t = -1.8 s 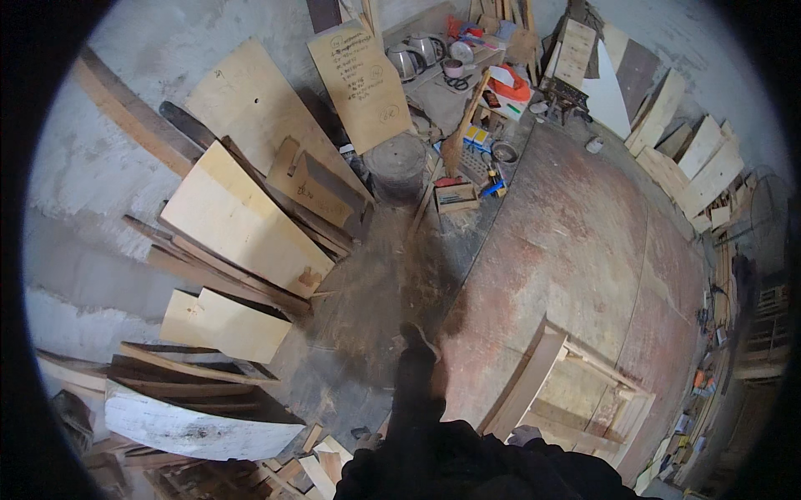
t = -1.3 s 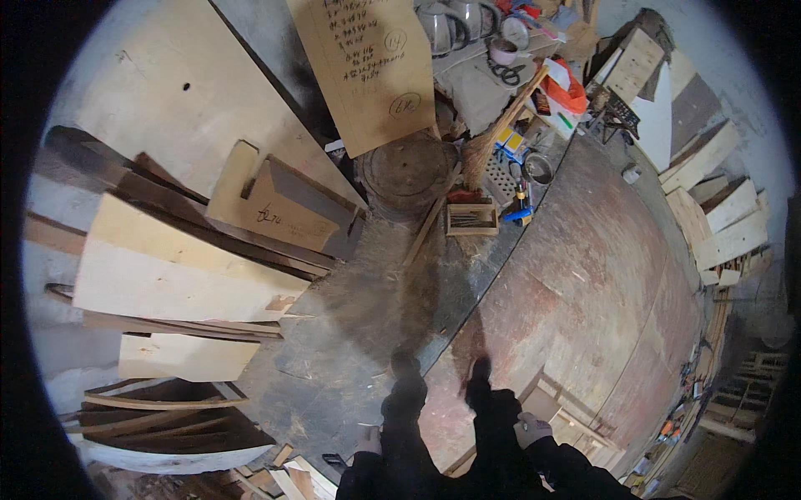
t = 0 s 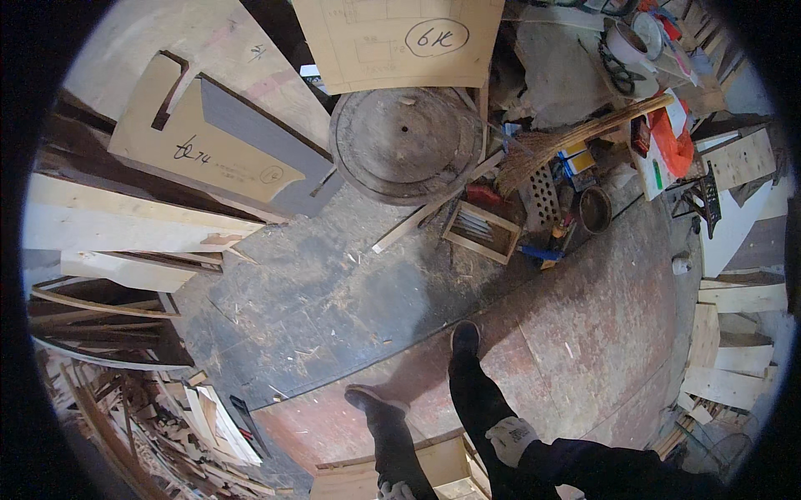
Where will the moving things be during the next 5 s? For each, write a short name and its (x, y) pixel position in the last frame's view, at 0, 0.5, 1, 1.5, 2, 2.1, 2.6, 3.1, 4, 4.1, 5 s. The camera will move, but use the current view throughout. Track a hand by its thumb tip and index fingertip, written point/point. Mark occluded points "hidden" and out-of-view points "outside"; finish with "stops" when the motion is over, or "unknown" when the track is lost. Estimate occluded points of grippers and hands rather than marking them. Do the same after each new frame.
left hand: (406, 483)/(403, 479) (404, 484)/(402, 481) (398, 491)/(401, 487) outside outside outside outside outside outside stops
right hand: (494, 439)/(491, 437) (495, 439)/(492, 437) (488, 434)/(490, 429) (371, 447)/(382, 436) (250, 449)/(250, 439) (224, 448)/(228, 442) (213, 470)/(217, 468) outside outside stops

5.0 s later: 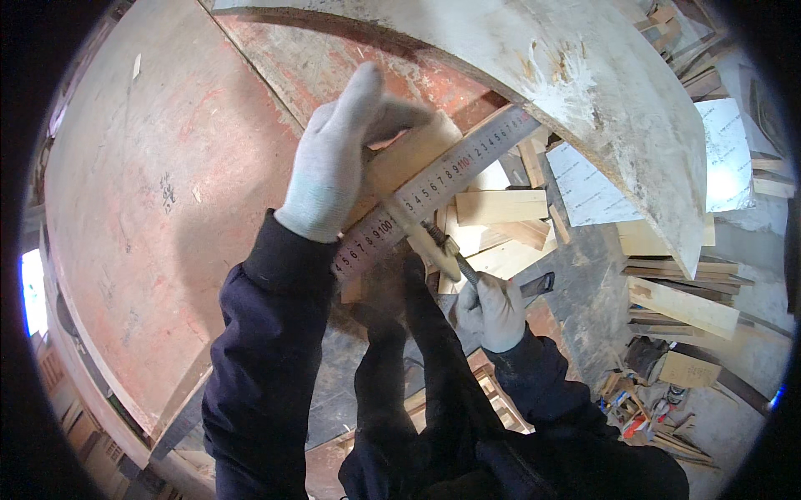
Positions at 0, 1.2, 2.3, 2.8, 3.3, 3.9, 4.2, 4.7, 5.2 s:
metal C-clamp: (411, 225) (432, 190) (420, 193) (416, 205) (413, 203) (426, 195) (430, 189) (426, 192) (416, 200)
small wooden block: (400, 160) (405, 158) (387, 175) (393, 170) (389, 170) (388, 174) (387, 175) (384, 178) (371, 191)
left hand: (371, 67)/(423, 118) (373, 63)/(412, 111) (413, 68)/(446, 104) (409, 73)/(417, 136) (412, 78)/(407, 131) (424, 86)/(424, 129) (424, 79)/(424, 135) (424, 81)/(425, 135) (409, 91)/(404, 144)
right hand: (482, 273)/(468, 306) (426, 258)/(434, 249) (429, 251)/(440, 251) (519, 261)/(510, 248) (474, 291)/(476, 263) (457, 293)/(441, 277) (442, 282)/(453, 286) (423, 255)/(435, 252) (406, 272)/(412, 274)

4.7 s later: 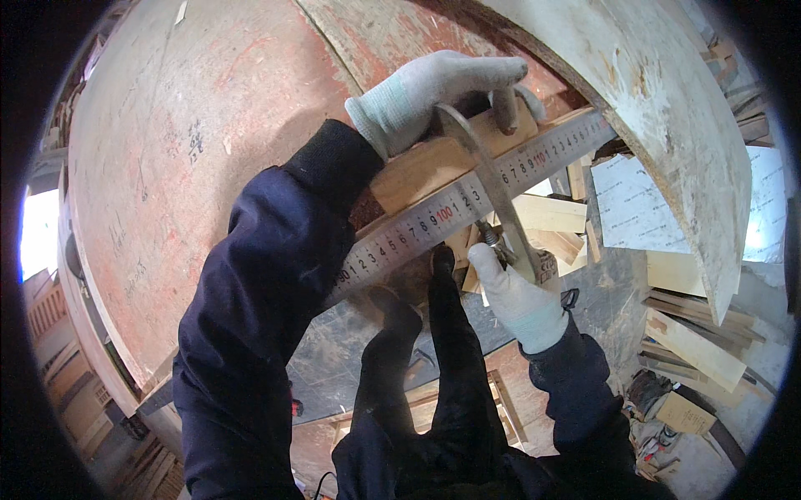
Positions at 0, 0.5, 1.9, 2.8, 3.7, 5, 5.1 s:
metal C-clamp: (493, 182) (482, 189) (512, 180) (505, 185) (468, 191) (485, 187) (484, 187)
small wooden block: (448, 157) (429, 171) (432, 173) (437, 166) (455, 151) (440, 162) (439, 162)
left hand: (513, 59)/(502, 119) (490, 67)/(474, 125) (378, 64)/(433, 103) (393, 70)/(433, 87) (413, 159)/(427, 124) (374, 168)/(385, 157) (375, 168)/(386, 157)
right hand: (471, 251)/(482, 250) (451, 267)/(455, 270) (458, 261)/(463, 255) (454, 259)/(466, 262) (453, 267)/(463, 256) (452, 269)/(456, 260) (452, 268)/(457, 260)

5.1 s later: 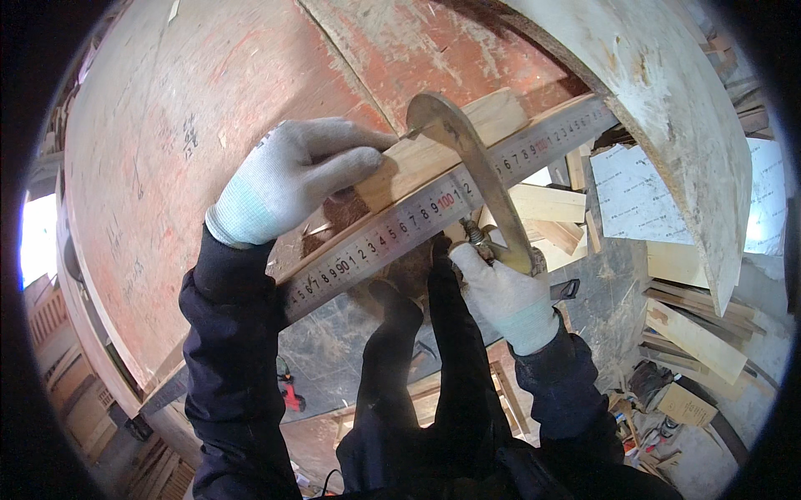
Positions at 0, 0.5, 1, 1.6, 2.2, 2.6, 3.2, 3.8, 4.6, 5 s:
metal C-clamp: (484, 175) (471, 179) (451, 195) (446, 201) (519, 180) (461, 197) (479, 196) (462, 204) (451, 187) (482, 207)
small wooden block: (438, 150) (443, 149) (462, 133) (465, 130) (496, 126) (472, 129) (496, 121) (473, 130) (399, 131) (433, 159)
large stained white board: (657, 69) (657, 69) (657, 69) (657, 69) (657, 69) (657, 69) (657, 69) (657, 69) (657, 69) (632, 44)
left hand: (372, 157)/(384, 145) (402, 145)/(408, 110) (433, 128)/(418, 115) (433, 139)/(417, 117) (447, 146)/(433, 119) (438, 119)/(425, 113) (435, 121)/(426, 115) (412, 145)/(427, 123) (315, 135)/(332, 117) (364, 44)/(396, 44)
right hand: (453, 258)/(458, 250) (458, 256)/(466, 252) (492, 286)/(505, 276) (516, 285)/(493, 295) (534, 308)/(529, 275) (517, 307)/(508, 280) (524, 281)/(485, 297) (543, 296)/(514, 299) (712, 291)/(704, 289) (710, 260)/(703, 253)

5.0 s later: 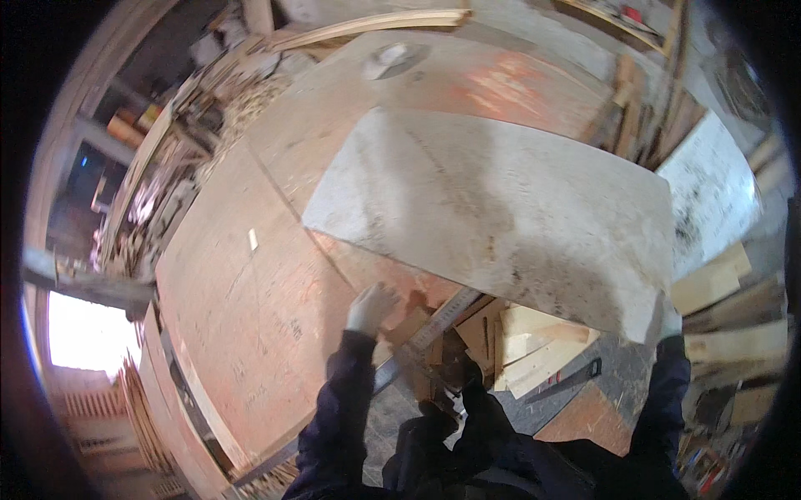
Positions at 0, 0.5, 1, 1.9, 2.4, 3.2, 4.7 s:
large stained white board: (507, 212) (475, 223) (418, 251) (290, 374) (265, 435) (256, 417) (273, 397)
left hand: (370, 288)/(384, 281) (379, 265)/(393, 268) (340, 259)/(345, 250) (252, 449)/(253, 435) outside/(242, 489) (237, 485)/(240, 478) (278, 470)/(281, 457)
right hand: (666, 295)/(662, 292) (668, 334)/(666, 333) (679, 401)/(669, 385) (508, 329)/(513, 322) (386, 383)/(403, 386) (335, 364)/(338, 361) (349, 412)/(359, 411)

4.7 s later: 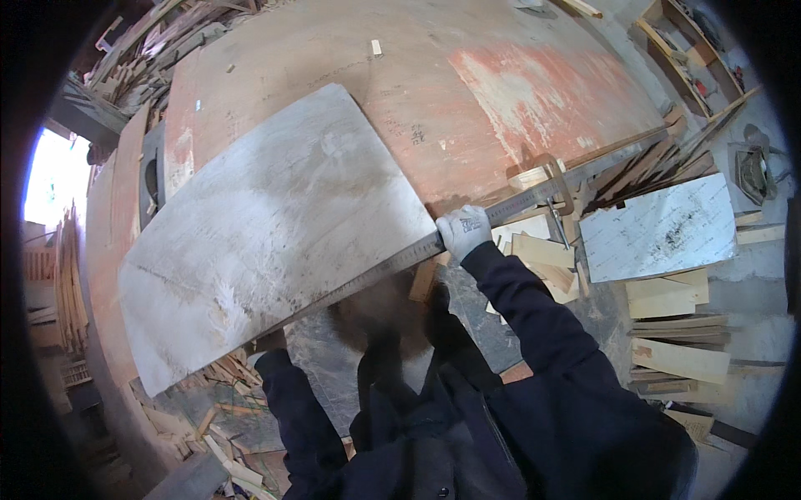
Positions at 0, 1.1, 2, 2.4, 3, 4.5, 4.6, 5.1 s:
large stained white board: (275, 225) (250, 250) (247, 247) (246, 256) (231, 273) (253, 244) (281, 227) (315, 198)
left hand: (242, 334)/(249, 315) (180, 399)/(185, 389) (179, 398)/(186, 400) (162, 385)/(172, 383) (159, 376)/(163, 374) (169, 370)/(174, 366) (170, 355)/(175, 351) (203, 297)/(197, 294)
right hand: (441, 227)/(448, 232) (425, 191)/(431, 195) (434, 123)/(445, 123) (296, 115)/(304, 104) (303, 105)/(312, 95) (311, 101)/(314, 91) (315, 109)/(318, 101) (310, 100)/(311, 95)

